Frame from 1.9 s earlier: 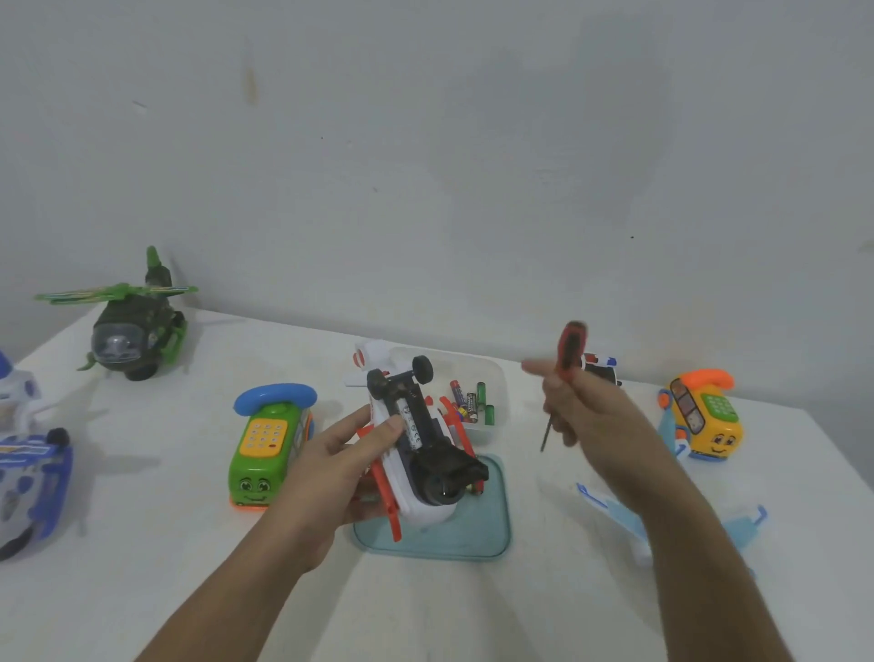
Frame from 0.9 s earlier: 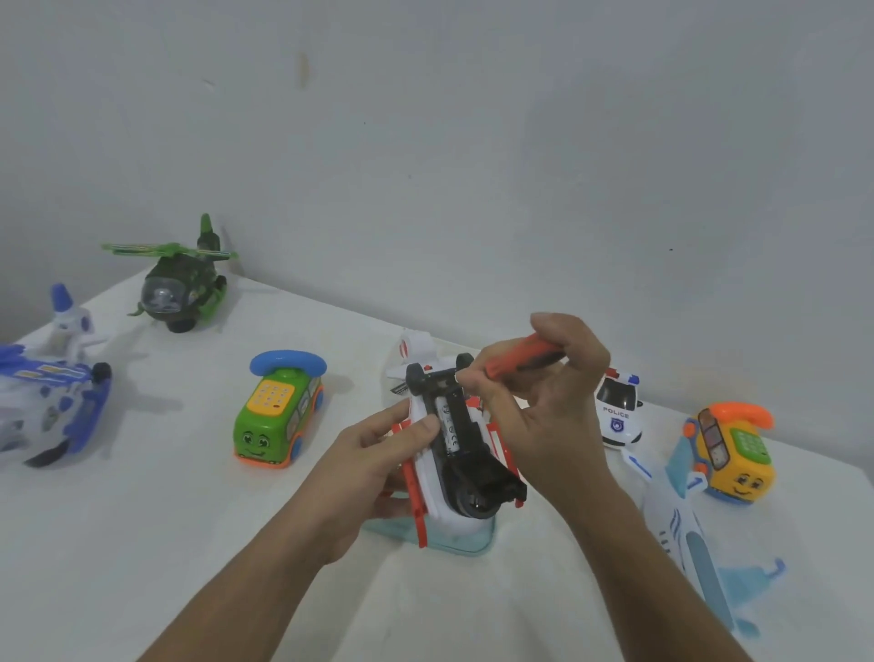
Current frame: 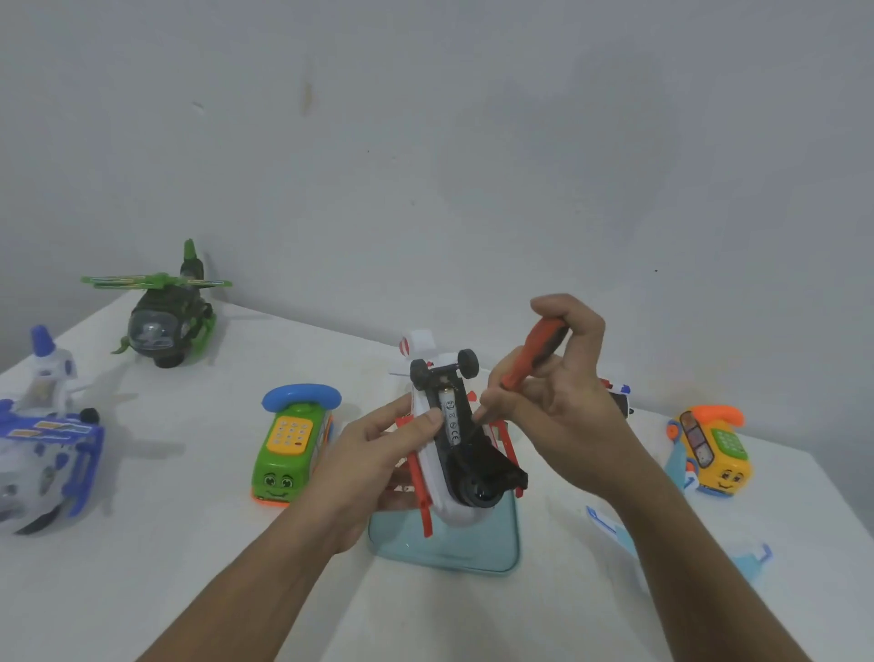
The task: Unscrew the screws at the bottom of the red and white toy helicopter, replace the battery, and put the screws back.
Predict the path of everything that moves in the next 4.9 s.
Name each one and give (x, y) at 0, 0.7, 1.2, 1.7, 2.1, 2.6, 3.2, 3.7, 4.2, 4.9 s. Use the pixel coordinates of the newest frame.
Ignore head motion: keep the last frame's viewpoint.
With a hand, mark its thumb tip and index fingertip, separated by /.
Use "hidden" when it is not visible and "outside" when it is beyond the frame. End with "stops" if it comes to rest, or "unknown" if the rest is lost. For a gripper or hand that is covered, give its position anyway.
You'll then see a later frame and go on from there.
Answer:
red and white toy helicopter: (456, 444) (470, 442) (476, 445) (474, 445) (466, 438) (454, 438) (432, 418) (427, 413) (419, 411) (423, 422)
red-handled screwdriver: (516, 374) (540, 350) (537, 338) (543, 345) (599, 357) (526, 418) (517, 489) (548, 485) (531, 482) (533, 526)
white battery: (451, 416) (465, 416) (473, 422) (475, 426) (478, 437) (473, 432) (488, 467) (498, 489) stops
left hand: (446, 413)/(446, 395) (456, 408)/(459, 394) (465, 409)/(462, 384) (462, 413)/(453, 390) (455, 406)/(450, 386) (447, 408)/(441, 389) (421, 389)/(415, 373) (416, 383)/(407, 369) (404, 386)/(405, 371) (411, 397)/(412, 383)
right hand: (487, 391)/(526, 318) (518, 353)/(579, 297) (513, 350)/(560, 279) (515, 360)/(561, 273) (573, 378)/(622, 266) (479, 424)/(518, 444) (499, 477)/(509, 490) (542, 476)/(543, 479) (528, 476)/(533, 473) (466, 418)/(481, 419)

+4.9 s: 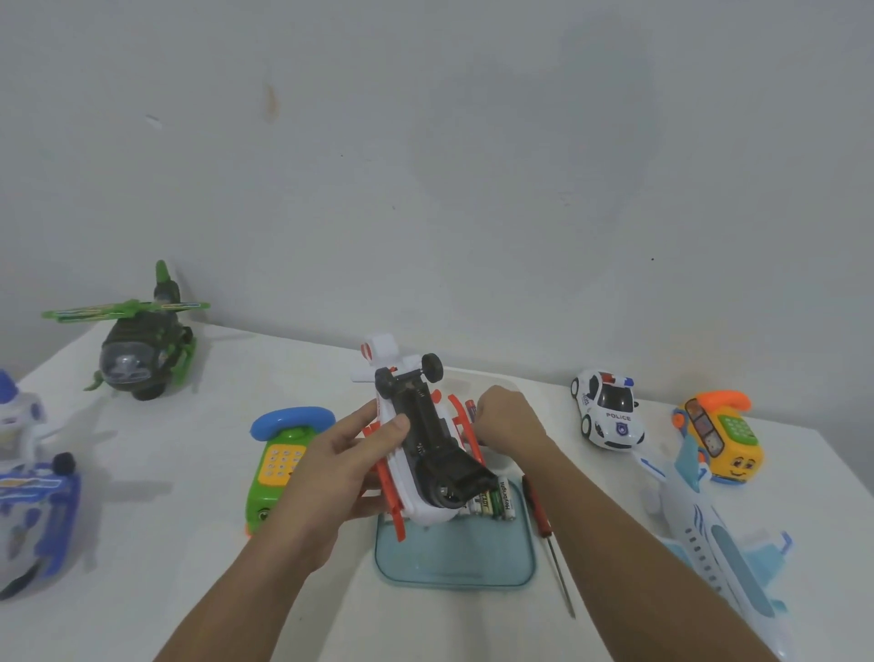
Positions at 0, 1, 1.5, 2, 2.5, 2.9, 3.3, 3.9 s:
red and white toy helicopter: (423, 444) (441, 460) (439, 455) (443, 463) (444, 463) (429, 454) (423, 455) (444, 466)
blue battery: hidden (439, 404) (438, 412) (441, 436) (439, 440) (421, 429) (410, 435) (429, 441)
black battery: (488, 426) (488, 426) (488, 426) (488, 426) (488, 426) (488, 426) (501, 408) (524, 375)
left hand: (408, 418)/(408, 402) (422, 422)/(421, 402) (424, 421)/(430, 405) (427, 424)/(430, 415) (425, 419)/(435, 410) (411, 414)/(431, 415) (402, 420)/(423, 421) (422, 431)/(438, 425)
right hand: (467, 427)/(484, 427) (436, 406)/(447, 407) (433, 417)/(446, 418) (437, 429)/(439, 427) (430, 424)/(445, 368) (493, 373)/(487, 366) (478, 409)/(473, 414) (518, 367)/(506, 368)

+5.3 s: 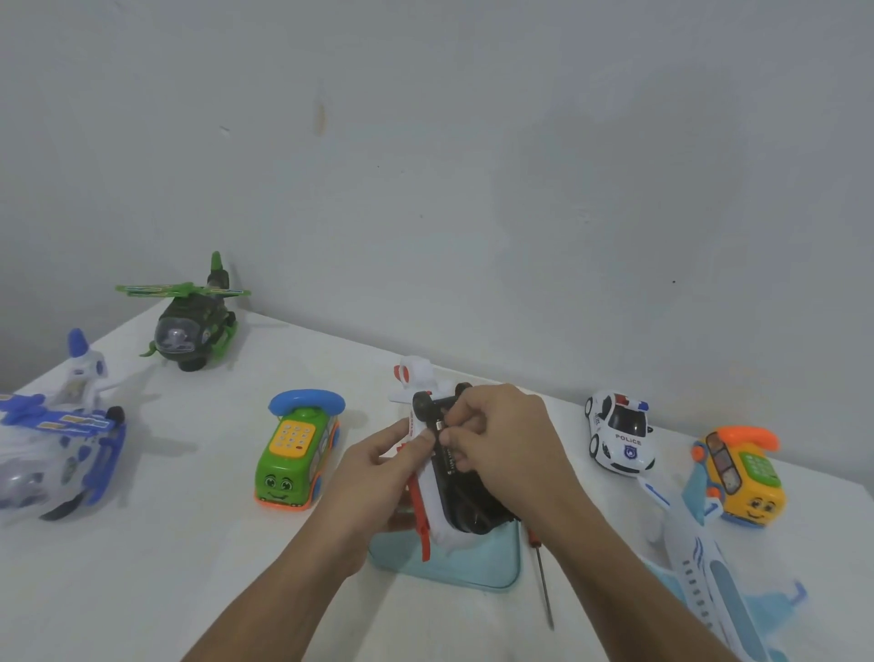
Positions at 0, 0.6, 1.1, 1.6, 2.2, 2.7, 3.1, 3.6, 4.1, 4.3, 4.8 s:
red and white toy helicopter: (448, 471) (443, 453) (421, 437) (418, 438) (434, 437) (439, 437) (453, 443) (456, 443) (457, 444) (455, 447) (484, 464)
black battery: (445, 445) (438, 426) (414, 413) (412, 414) (428, 416) (432, 416) (443, 420) (445, 420) (449, 419) (447, 420) (479, 436)
green battery: (489, 417) (489, 417) (489, 417) (485, 400) (481, 377) (452, 410) (454, 415) (456, 408) (461, 414) (458, 416) (483, 425)
left hand: (435, 424)/(439, 418) (427, 410)/(435, 408) (401, 404)/(415, 402) (398, 406)/(412, 403) (414, 405)/(418, 395) (418, 406)/(414, 394) (426, 409)/(425, 392) (431, 408)/(437, 393) (439, 410)/(460, 412) (435, 412)/(458, 420) (463, 421)/(482, 430)
right hand: (445, 432)/(446, 431) (463, 390)/(446, 405) (497, 405)/(485, 402) (488, 409)/(481, 399) (484, 382)/(497, 363) (456, 421)/(471, 420) (448, 425)/(471, 420) (447, 422)/(462, 404) (463, 400)/(462, 403) (520, 454)/(494, 408) (508, 432)/(504, 412)

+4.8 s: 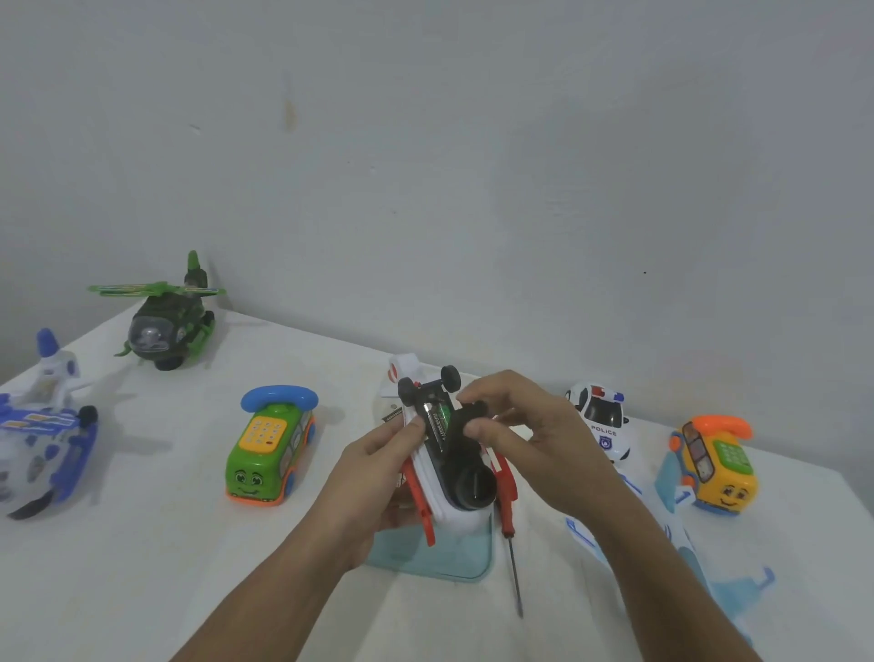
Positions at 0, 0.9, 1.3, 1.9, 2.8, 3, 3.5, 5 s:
red and white toy helicopter: (445, 455) (446, 455) (411, 442) (401, 439) (406, 435) (405, 435) (403, 434) (401, 428)
red-handled screwdriver: (509, 536) (509, 536) (509, 536) (509, 536) (487, 324) (440, 317) (434, 323) (407, 330)
left hand: (425, 413)/(444, 422) (425, 416)/(445, 416) (398, 404)/(412, 397) (392, 415)/(408, 411) (393, 409)/(395, 398) (393, 409)/(393, 402) (393, 407)/(395, 397) (392, 403)/(392, 390)
right hand: (468, 422)/(459, 402) (440, 411)/(439, 398) (413, 398)/(418, 352) (476, 393)/(470, 389) (527, 303)/(536, 266) (483, 297)/(495, 252) (474, 303)/(484, 262) (451, 295)/(441, 288)

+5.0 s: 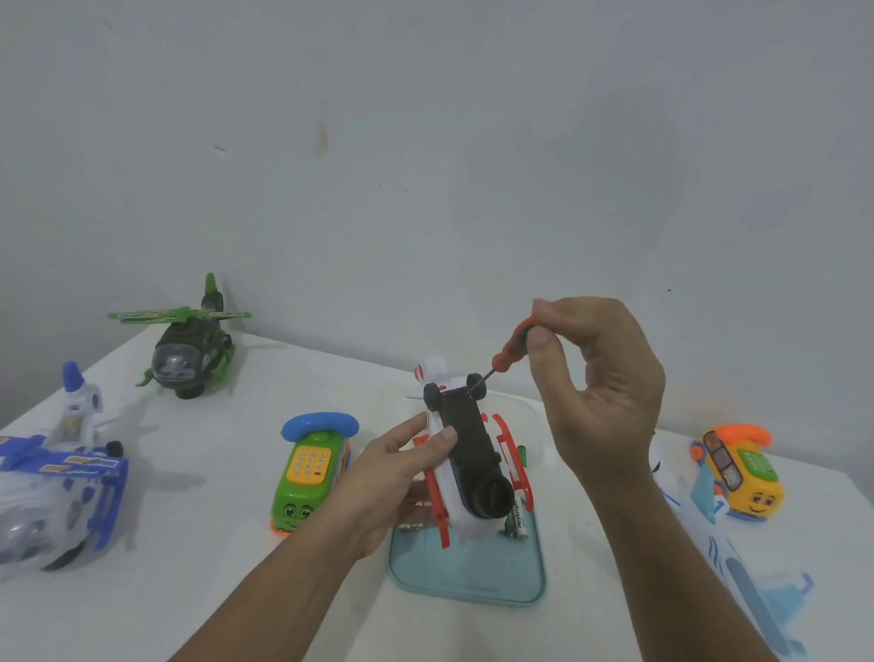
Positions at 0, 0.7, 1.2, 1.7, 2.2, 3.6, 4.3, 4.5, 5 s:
red and white toy helicopter: (466, 455) (471, 453) (475, 456) (477, 459) (480, 456) (478, 458) (469, 445) (463, 426) (453, 354)
red-handled screwdriver: (503, 362) (506, 356) (507, 360) (509, 359) (516, 359) (579, 579) hidden hidden hidden
left hand: (456, 429)/(451, 416) (461, 430)/(459, 419) (463, 430)/(464, 416) (468, 434)/(469, 422) (471, 432)/(472, 420) (473, 433)/(478, 430) (470, 416)/(483, 421) (445, 383)/(477, 411) (454, 417)/(467, 359)
right hand: (541, 325)/(533, 319) (527, 315)/(536, 308) (540, 313)/(534, 308) (549, 320)/(538, 312) (541, 318)/(537, 301) (562, 515)/(562, 505) (487, 464)/(475, 420) (465, 462)/(469, 413) (473, 391)/(483, 358)

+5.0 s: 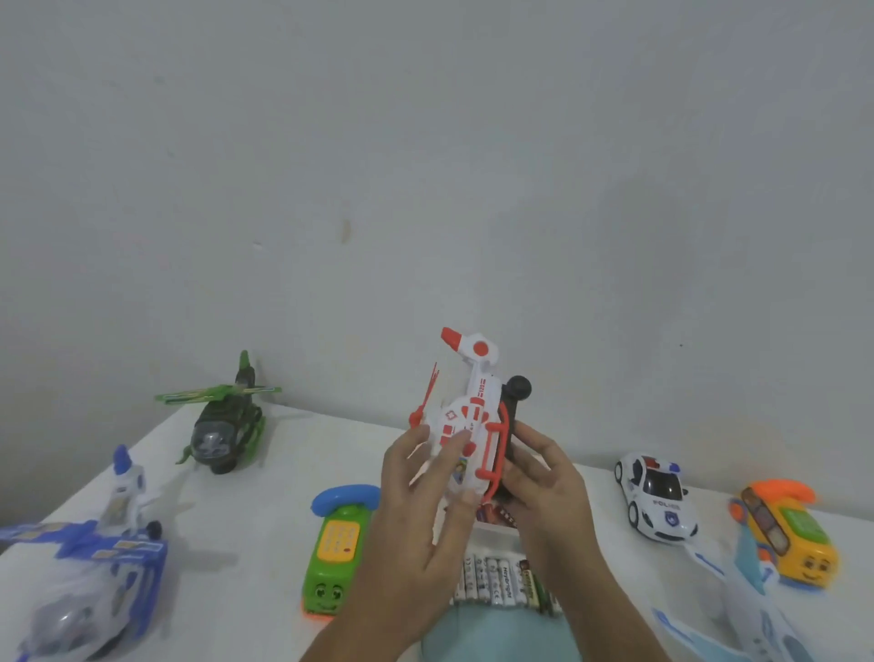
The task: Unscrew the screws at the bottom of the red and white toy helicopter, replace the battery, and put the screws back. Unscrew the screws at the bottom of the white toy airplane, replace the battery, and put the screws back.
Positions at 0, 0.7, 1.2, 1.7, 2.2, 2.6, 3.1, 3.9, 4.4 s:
red and white toy helicopter: (472, 426) (382, 400) (355, 397) (368, 432) (370, 437) stops
green toy phone car with blue handset: (339, 550) (339, 550) (339, 550) (339, 550) (339, 550) (339, 550) (332, 572) (327, 600) (327, 600)
left hand: (477, 494)/(485, 435) (360, 394)/(371, 372) (349, 393)/(343, 366) (373, 426)/(362, 402) (376, 431)/(366, 411) (336, 427)/(323, 430) (336, 551)/(315, 527) (342, 542)/(290, 492) (731, 657)/(711, 616)
right hand: (494, 461)/(502, 426) (389, 422)/(389, 395) (397, 383)/(374, 401) (384, 418)/(363, 430) (376, 425)/(364, 435) (393, 447)/(382, 457) (374, 509)/(370, 515) (406, 534)/(409, 525) (804, 630)/(783, 606)

